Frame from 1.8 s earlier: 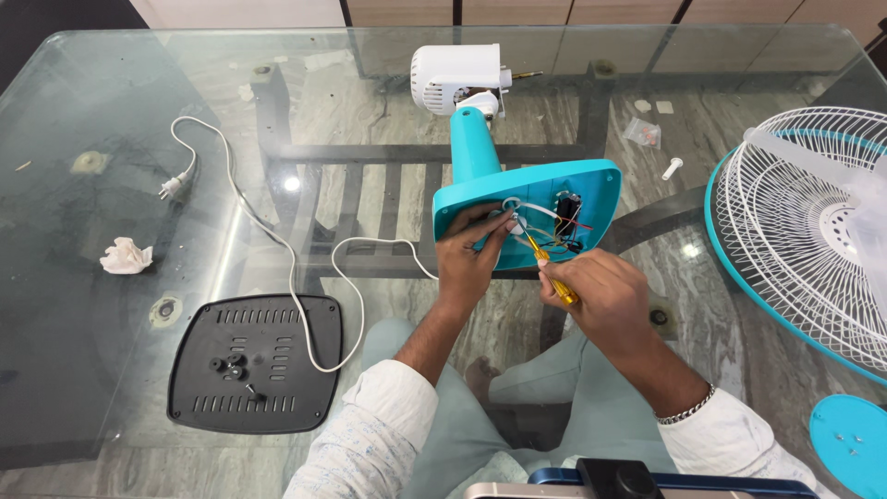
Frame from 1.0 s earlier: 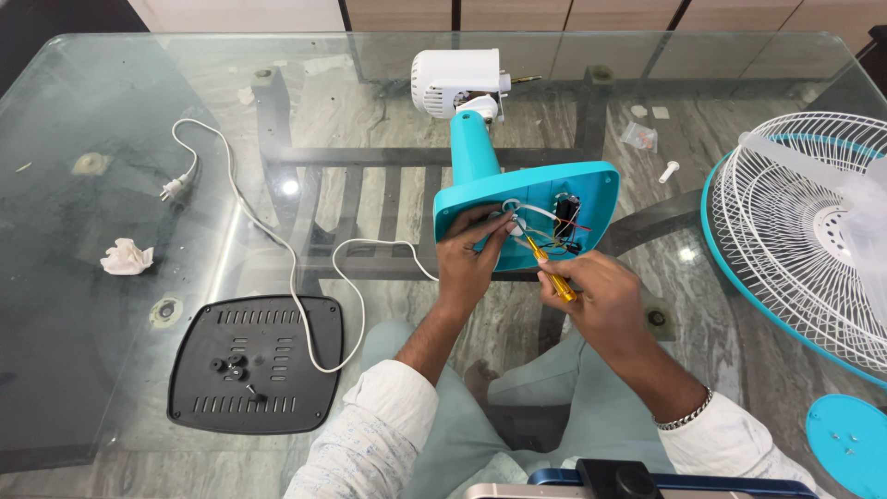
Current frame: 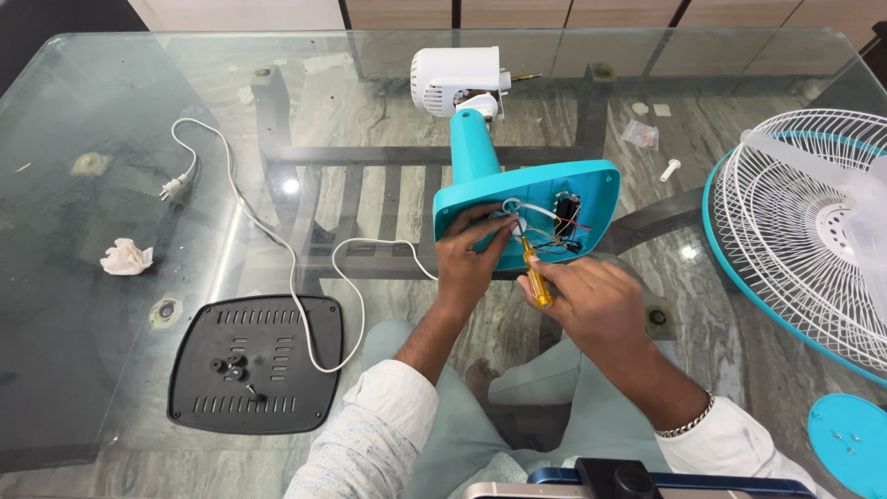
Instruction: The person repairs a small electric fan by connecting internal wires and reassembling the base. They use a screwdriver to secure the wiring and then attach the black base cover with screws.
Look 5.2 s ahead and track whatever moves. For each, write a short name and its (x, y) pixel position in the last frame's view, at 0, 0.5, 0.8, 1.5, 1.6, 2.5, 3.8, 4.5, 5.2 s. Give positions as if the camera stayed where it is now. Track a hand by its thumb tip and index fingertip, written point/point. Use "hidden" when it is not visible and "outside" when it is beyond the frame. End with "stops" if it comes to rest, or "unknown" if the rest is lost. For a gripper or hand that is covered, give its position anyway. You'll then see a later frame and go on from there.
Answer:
right hand: (522, 284)/(537, 265) (523, 284)/(536, 270) (527, 283)/(539, 266) (525, 276)/(532, 268) (520, 281)/(535, 267) (526, 272)/(540, 263) (531, 274)/(546, 262) (532, 276)/(552, 274) (537, 270)/(549, 258)

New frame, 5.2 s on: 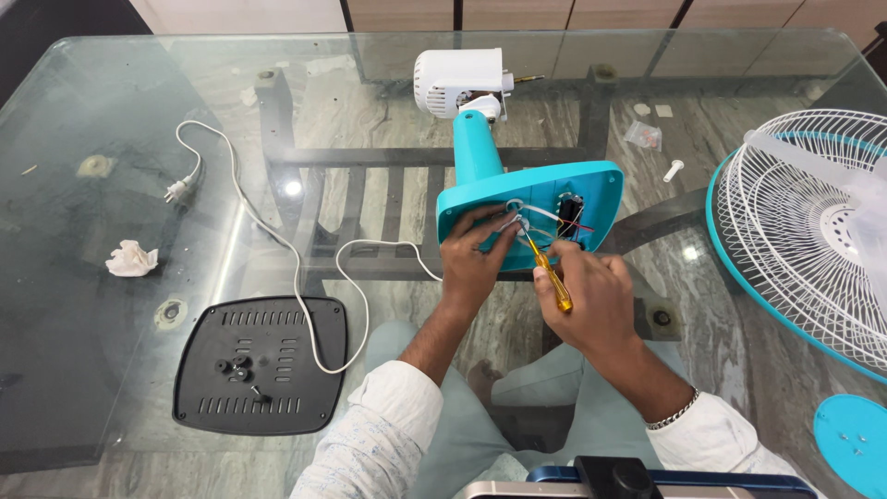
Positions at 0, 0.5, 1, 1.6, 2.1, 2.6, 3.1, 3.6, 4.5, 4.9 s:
right hand: (539, 271)/(551, 259) (542, 280)/(539, 274) (543, 275)/(535, 268) (537, 291)/(528, 261) (540, 280)/(559, 273) (547, 265)/(544, 258) (562, 261)/(549, 260) (543, 271)/(556, 253) (532, 274)/(543, 260) (530, 273)/(529, 270)

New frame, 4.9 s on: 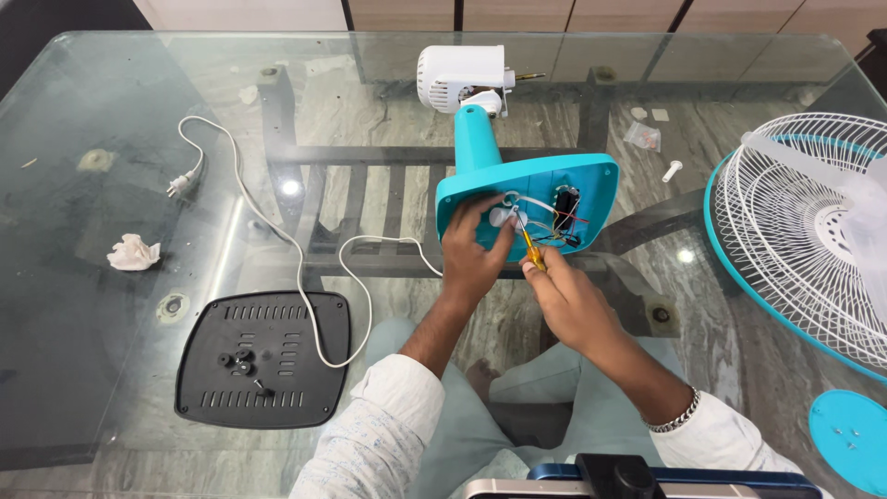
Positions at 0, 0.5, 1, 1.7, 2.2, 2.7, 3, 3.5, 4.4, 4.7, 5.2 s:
teal table fan body: (509, 190) (510, 194) (514, 189) (515, 189) (519, 188) (517, 191) (519, 190) (519, 189) (521, 181) (530, 171) (538, 173)
yellow screwdriver: (535, 254) (536, 255) (530, 247) (534, 248) (540, 246) (534, 246) (535, 248) (532, 245) (547, 241) (556, 231) (567, 236)
left hand: (507, 223)/(500, 199) (512, 235)/(497, 173) (497, 195)/(495, 166) (500, 201)/(496, 172) (509, 202)/(507, 172) (503, 206)/(501, 174) (502, 206)/(499, 175) (502, 205)/(500, 174) (497, 187)/(492, 162) (509, 169)/(500, 142) (521, 177)/(511, 149)
right hand: (530, 265)/(529, 264) (533, 268)/(539, 261) (534, 264)/(541, 252) (535, 260)/(528, 250) (533, 270)/(553, 258) (543, 250)/(535, 260) (540, 258)/(534, 255) (536, 263)/(541, 260) (551, 256)/(544, 237) (554, 244)/(560, 235) (574, 227)/(556, 239)

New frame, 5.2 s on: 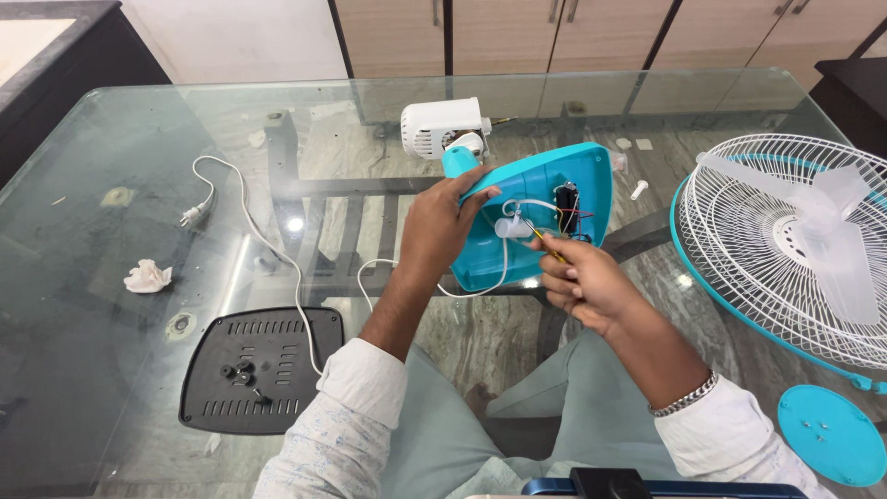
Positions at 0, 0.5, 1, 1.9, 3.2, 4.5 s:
teal table fan body: (513, 187) (517, 191) (519, 198) (511, 196) (481, 212) (463, 214)
yellow screwdriver: (547, 245) (547, 245) (543, 247) (560, 251) (606, 253) (596, 254)
left hand: (498, 191)/(488, 166) (503, 196)/(495, 170) (509, 204)/(501, 179) (490, 199)/(487, 172) (454, 266)/(453, 247) (394, 277)/(386, 271)
right hand: (553, 237)/(537, 249) (552, 252)/(548, 242) (548, 264)/(554, 258) (576, 248)/(557, 261) (590, 242)/(600, 230) (559, 241)/(585, 228)

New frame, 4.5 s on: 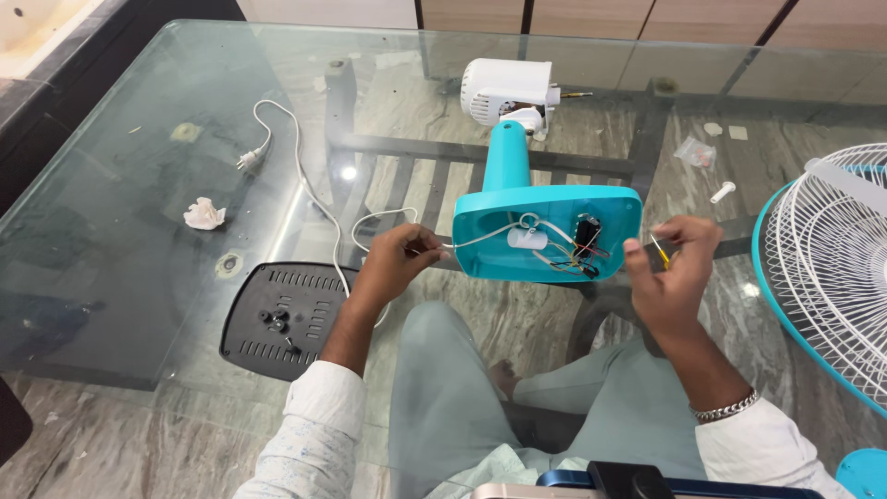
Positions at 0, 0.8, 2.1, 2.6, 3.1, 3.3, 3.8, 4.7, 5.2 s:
black base cover: (287, 320) (279, 321) (362, 335) (419, 331) (431, 330) (430, 326) (428, 320) stops
small black rubber feet: (276, 320) (276, 320) (276, 320) (276, 320) (363, 304) (399, 297) (406, 291) stops
left hand: (444, 254)/(435, 247) (213, 298)/(202, 286) (313, 303)/(313, 285) (393, 311)/(385, 282) (410, 322)/(418, 298) (405, 317)/(411, 290) (400, 305)/(407, 279) (370, 288)/(364, 254) (377, 283)/(370, 266)
right hand: (628, 243)/(661, 232) (406, 339)/(388, 313) (397, 299)/(391, 276) (437, 372)/(414, 345) (463, 357)/(451, 342) (471, 344)/(461, 333) (464, 331)/(456, 321) (442, 283)/(440, 266) (418, 276)/(411, 263)

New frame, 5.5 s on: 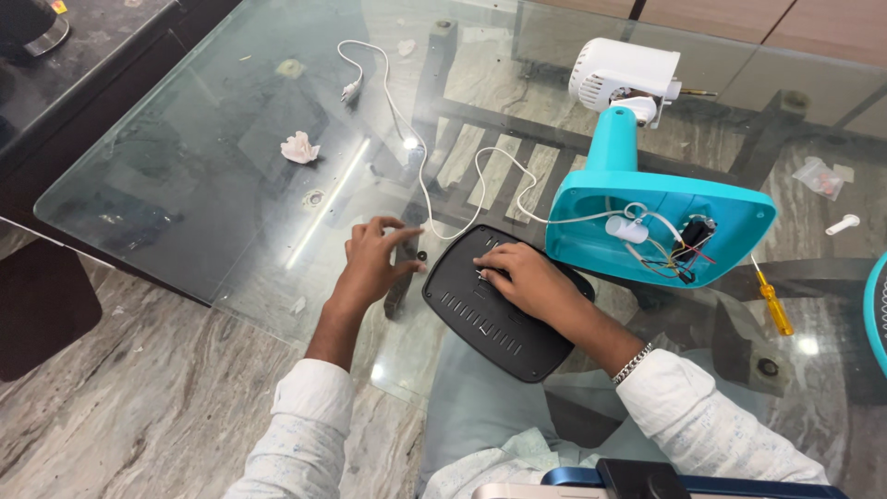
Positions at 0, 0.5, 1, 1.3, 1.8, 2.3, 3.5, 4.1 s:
left hand: (420, 268)/(419, 235) (470, 273)/(467, 244) (459, 253)/(458, 228) (424, 242)/(418, 224) (480, 332)/(469, 298) (478, 322)/(474, 310) (413, 214)/(409, 210) (487, 276)/(488, 250)
right hand: (483, 274)/(474, 260) (488, 273)/(486, 257) (485, 250)/(477, 239) (488, 274)/(481, 266) (487, 295)/(472, 266) (497, 287)/(481, 279) (505, 290)/(497, 277) (495, 263)/(491, 259)

